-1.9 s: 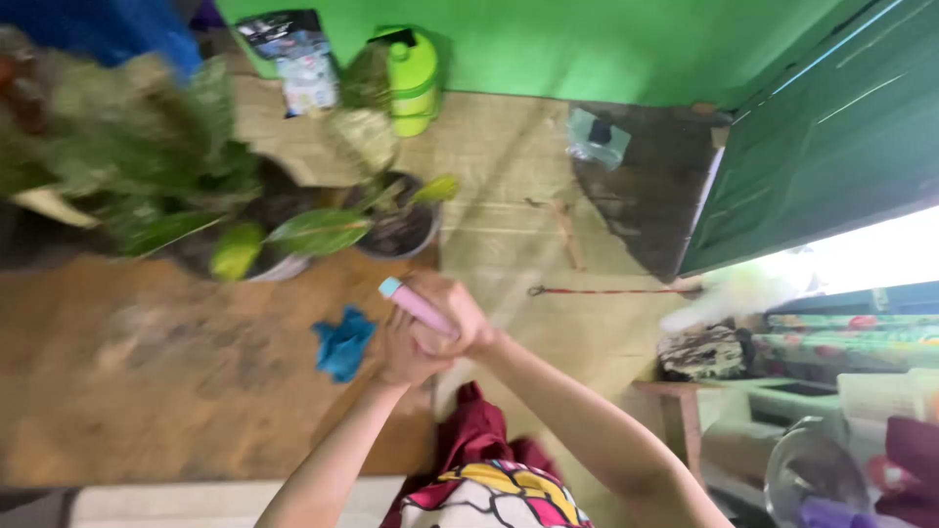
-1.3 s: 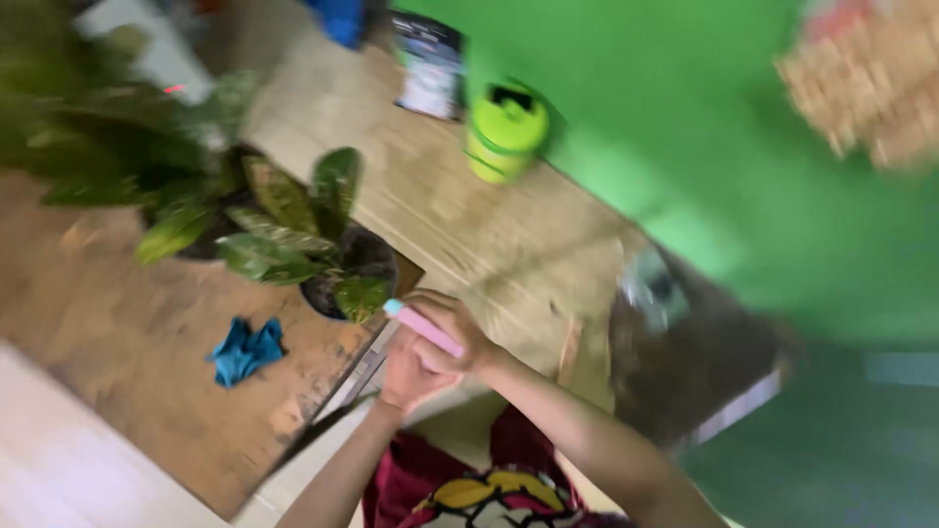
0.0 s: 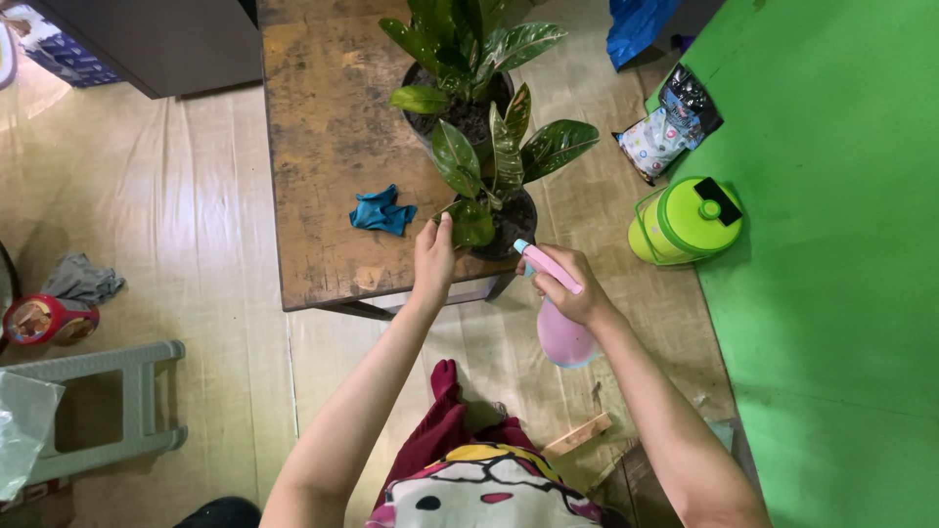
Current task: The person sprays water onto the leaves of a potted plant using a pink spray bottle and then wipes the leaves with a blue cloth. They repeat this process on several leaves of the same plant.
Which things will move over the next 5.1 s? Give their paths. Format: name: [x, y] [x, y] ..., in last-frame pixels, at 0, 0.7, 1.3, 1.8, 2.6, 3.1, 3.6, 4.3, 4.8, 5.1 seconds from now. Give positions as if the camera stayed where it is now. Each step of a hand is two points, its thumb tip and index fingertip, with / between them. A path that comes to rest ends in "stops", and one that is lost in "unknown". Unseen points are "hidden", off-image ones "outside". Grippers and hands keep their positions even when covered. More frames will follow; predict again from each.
pink spray bottle: [562, 312] [564, 320] [565, 322] [496, 317] [554, 314] [603, 312] [602, 308] [649, 250] [634, 233] [631, 204]
left hand: [444, 215]/[453, 210] [443, 208]/[454, 199] [446, 206]/[460, 195] [409, 211]/[413, 203] [457, 226]/[461, 214] [475, 254]/[480, 248] [465, 253]/[462, 234] [458, 261]/[455, 252] [465, 264]/[462, 255] [450, 240]/[453, 232]
right hand: [534, 279]/[527, 272] [531, 283]/[528, 285] [534, 285]/[530, 287] [480, 287]/[468, 280] [538, 287]/[525, 279] [585, 277]/[570, 271] [584, 280]/[569, 275] [623, 235]/[607, 235] [605, 212]/[594, 214] [597, 192]/[596, 194]

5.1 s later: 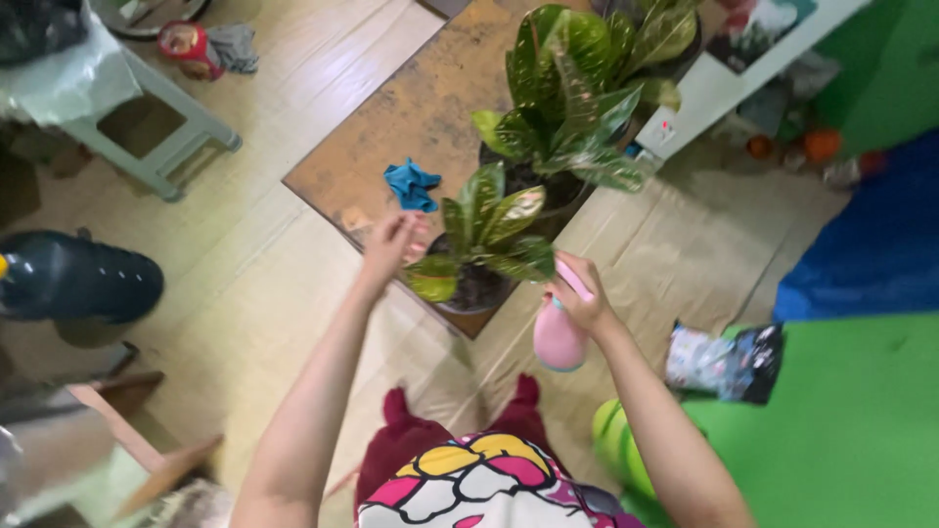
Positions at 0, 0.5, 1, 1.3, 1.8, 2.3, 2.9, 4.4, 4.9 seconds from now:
pink spray bottle: [562, 318] [631, 286] [584, 298] [539, 287] [480, 284] [457, 300] [474, 299] [534, 320] [532, 324]
left hand: [413, 220]/[423, 218] [450, 238]/[452, 199] [445, 202]/[442, 172] [423, 198]/[434, 165] [401, 191]/[425, 182] [406, 183]/[437, 188] [402, 170]/[437, 173] [450, 172]/[454, 182] [456, 178]/[455, 181]
right hand: [545, 283]/[543, 284] [603, 267]/[595, 271] [547, 269]/[546, 272] [503, 259]/[499, 264] [452, 249]/[453, 255] [434, 255]/[437, 257] [448, 260]/[449, 260] [513, 280]/[509, 284] [511, 281]/[508, 285]

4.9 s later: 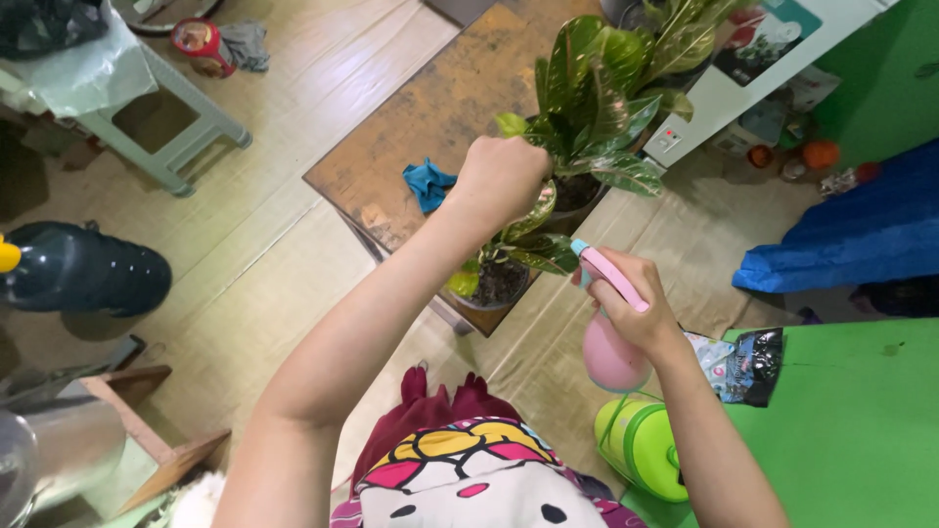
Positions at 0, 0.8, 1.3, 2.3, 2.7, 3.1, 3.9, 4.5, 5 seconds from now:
pink spray bottle: [613, 331] [603, 318] [607, 337] [463, 382] [498, 384] [540, 403] [557, 410] [516, 373] [389, 286]
left hand: [527, 179]/[525, 181] [462, 218]/[471, 201] [481, 252]/[495, 179] [482, 240]/[491, 239] [486, 238]/[494, 227] [502, 240]/[510, 239] [482, 226]/[490, 214] [510, 204]/[509, 215] [519, 202]/[520, 200]
right hand: [591, 287]/[588, 290] [581, 284]/[572, 288] [596, 296]/[583, 295] [464, 331]/[457, 323] [493, 328]/[489, 323] [526, 343]/[525, 345] [536, 360]/[537, 363] [521, 324]/[514, 314] [417, 250]/[415, 237]

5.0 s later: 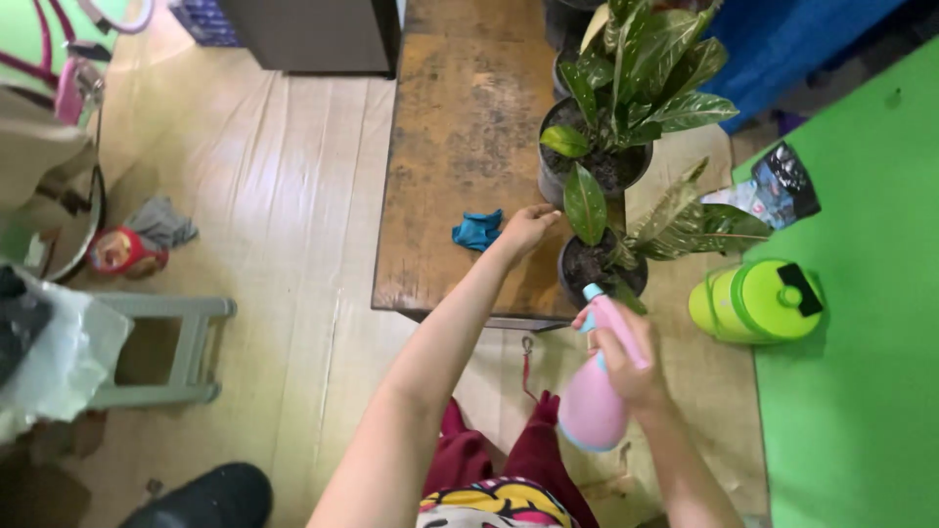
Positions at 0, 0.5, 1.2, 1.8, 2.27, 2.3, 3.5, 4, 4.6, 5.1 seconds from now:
pink spray bottle: [597, 381] [595, 368] [571, 335] [530, 281] [514, 255] [515, 254] [510, 137] [473, 21] outside outside
left hand: [560, 214]/[551, 210] [589, 227]/[585, 207] [588, 212]/[603, 196] [547, 160]/[567, 155] [548, 149]/[559, 147] [547, 148]/[560, 146] [521, 20]/[533, 24] outside outside outside
right hand: [595, 336]/[578, 324] [594, 308]/[587, 302] [580, 260]/[570, 262] [556, 215]/[553, 211] [536, 176]/[535, 175] [538, 174]/[534, 174] [520, 45]/[520, 49] outside outside outside

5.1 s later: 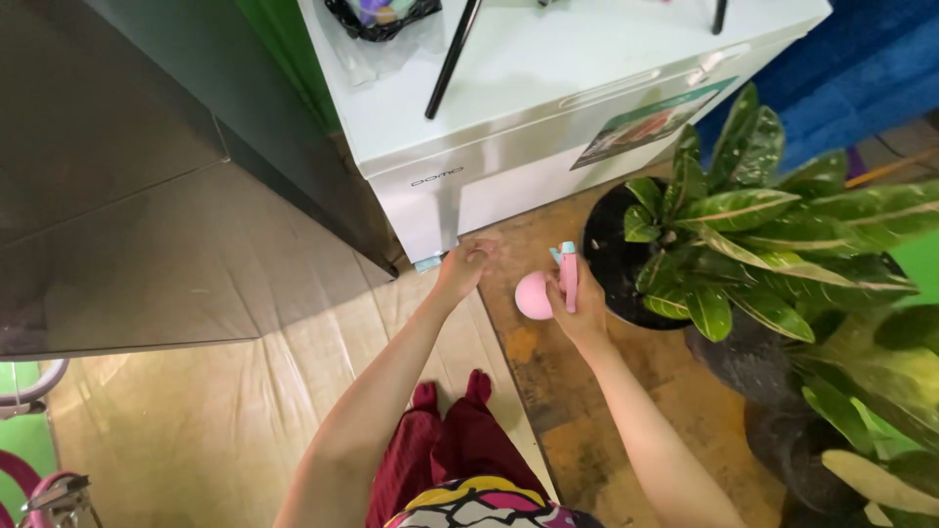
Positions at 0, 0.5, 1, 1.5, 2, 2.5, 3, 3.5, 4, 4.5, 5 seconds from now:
pink spray bottle: [546, 289] [557, 280] [529, 207] stops
blue cloth: outside outside outside outside outside outside outside [632, 448] [574, 381] [525, 331] [627, 292]
left hand: [489, 256]/[497, 246] [477, 286]/[484, 279] [616, 451]/[625, 444] outside outside outside [639, 482]/[624, 472] [529, 391]/[542, 365] [515, 393]/[537, 369] [484, 349]/[499, 332] [485, 331]/[479, 306]
right hand: [546, 281]/[563, 250] [549, 317]/[586, 292] outside outside outside outside outside [609, 480]/[622, 445] [558, 418]/[567, 381] [528, 361]/[523, 328] [614, 310]/[624, 285]

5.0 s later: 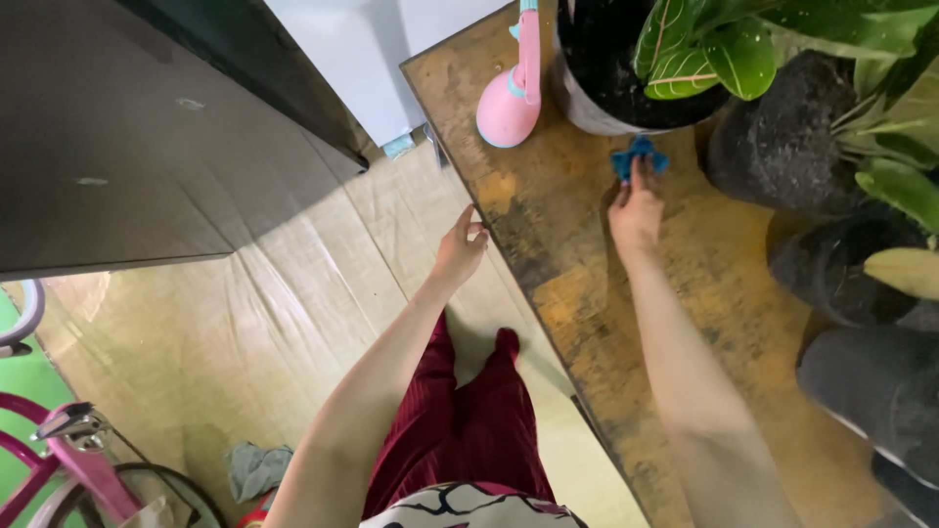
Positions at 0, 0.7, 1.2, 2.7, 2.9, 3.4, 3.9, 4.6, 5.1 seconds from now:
blue cloth: [638, 160] [498, 203] [571, 169] outside outside outside [616, 27] [546, 150] [453, 268]
left hand: [481, 236]/[471, 209] [460, 233]/[451, 209] [455, 231]/[455, 212] outside outside outside outside [430, 89]/[458, 59] [381, 261]/[382, 245]
right hand: [625, 186]/[634, 152] [517, 234]/[488, 210] [570, 206]/[560, 173] outside [649, 11]/outside [630, 26]/[600, 9] [637, 51]/[612, 33] [554, 182]/[534, 146] [439, 275]/[437, 260]

